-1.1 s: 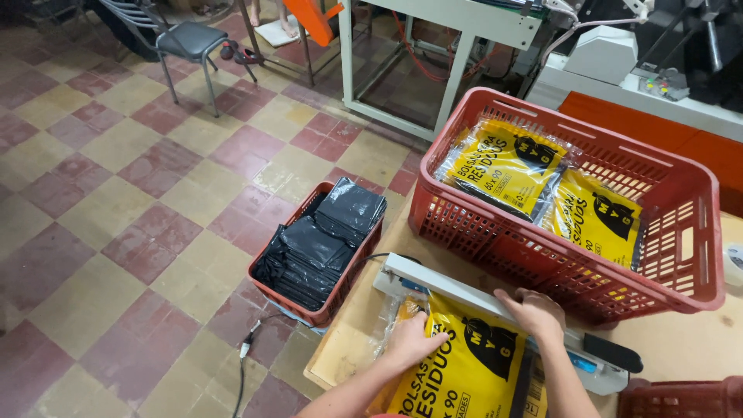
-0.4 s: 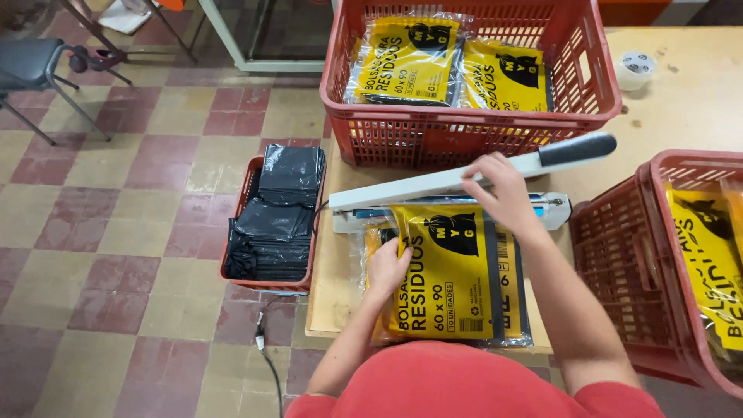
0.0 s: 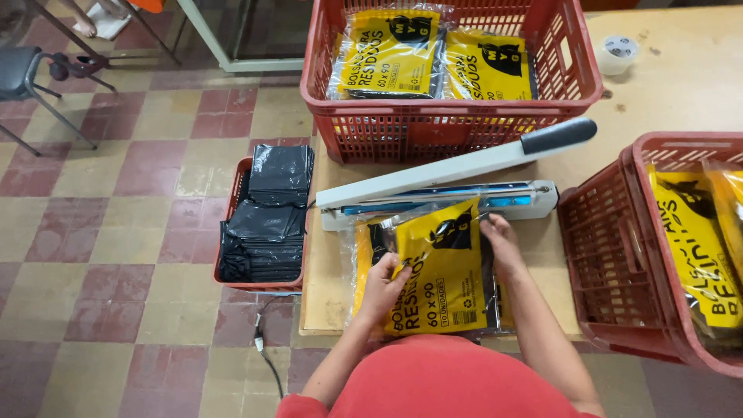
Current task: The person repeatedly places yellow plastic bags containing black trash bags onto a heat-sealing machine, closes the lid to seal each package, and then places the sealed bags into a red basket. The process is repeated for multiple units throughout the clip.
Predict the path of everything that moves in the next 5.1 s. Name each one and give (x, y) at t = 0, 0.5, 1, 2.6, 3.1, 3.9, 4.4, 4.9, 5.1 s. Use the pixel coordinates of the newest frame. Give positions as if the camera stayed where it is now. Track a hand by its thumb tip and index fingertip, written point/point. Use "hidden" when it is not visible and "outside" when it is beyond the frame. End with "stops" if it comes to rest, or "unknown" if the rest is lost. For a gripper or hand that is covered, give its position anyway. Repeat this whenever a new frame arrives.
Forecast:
yellow 60x90 trash bag package: (439, 269) (433, 271) outside (485, 63) stops
yellow 60x90 trash bag package: hidden hidden outside hidden hidden (568, 299) (444, 282) (431, 278) (419, 280)
left hand: (412, 269)/(403, 272) (408, 272)/(409, 263) outside (613, 332)/(616, 328) (622, 329)/(624, 324) (509, 274)/(532, 250) (381, 248)/(392, 252) (404, 244)/(377, 233) (387, 238)/(385, 243)
right hand: (481, 223)/(484, 216) (558, 228)/(563, 221) outside/(742, 301) unknown

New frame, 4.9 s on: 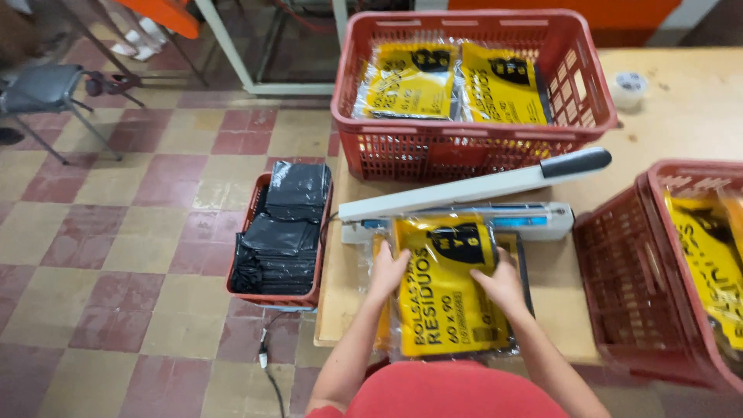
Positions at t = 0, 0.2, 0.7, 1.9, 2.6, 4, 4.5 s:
white heat sealer with hinged arm: (470, 188) (470, 188) (470, 188) (470, 188) (470, 188) (457, 202) (453, 205)
left hand: (420, 252)/(393, 242) (404, 246)/(400, 251) (385, 246)/(380, 249) (383, 235)/(384, 239) (387, 237)/(388, 239) (383, 231)/(383, 234) (396, 255)/(396, 265)
right hand: (466, 273)/(489, 252) (458, 281)/(480, 265) (474, 232)/(478, 230) (489, 220)/(491, 217) (489, 221)/(487, 214) (448, 185)/(465, 193) (442, 196)/(459, 195)

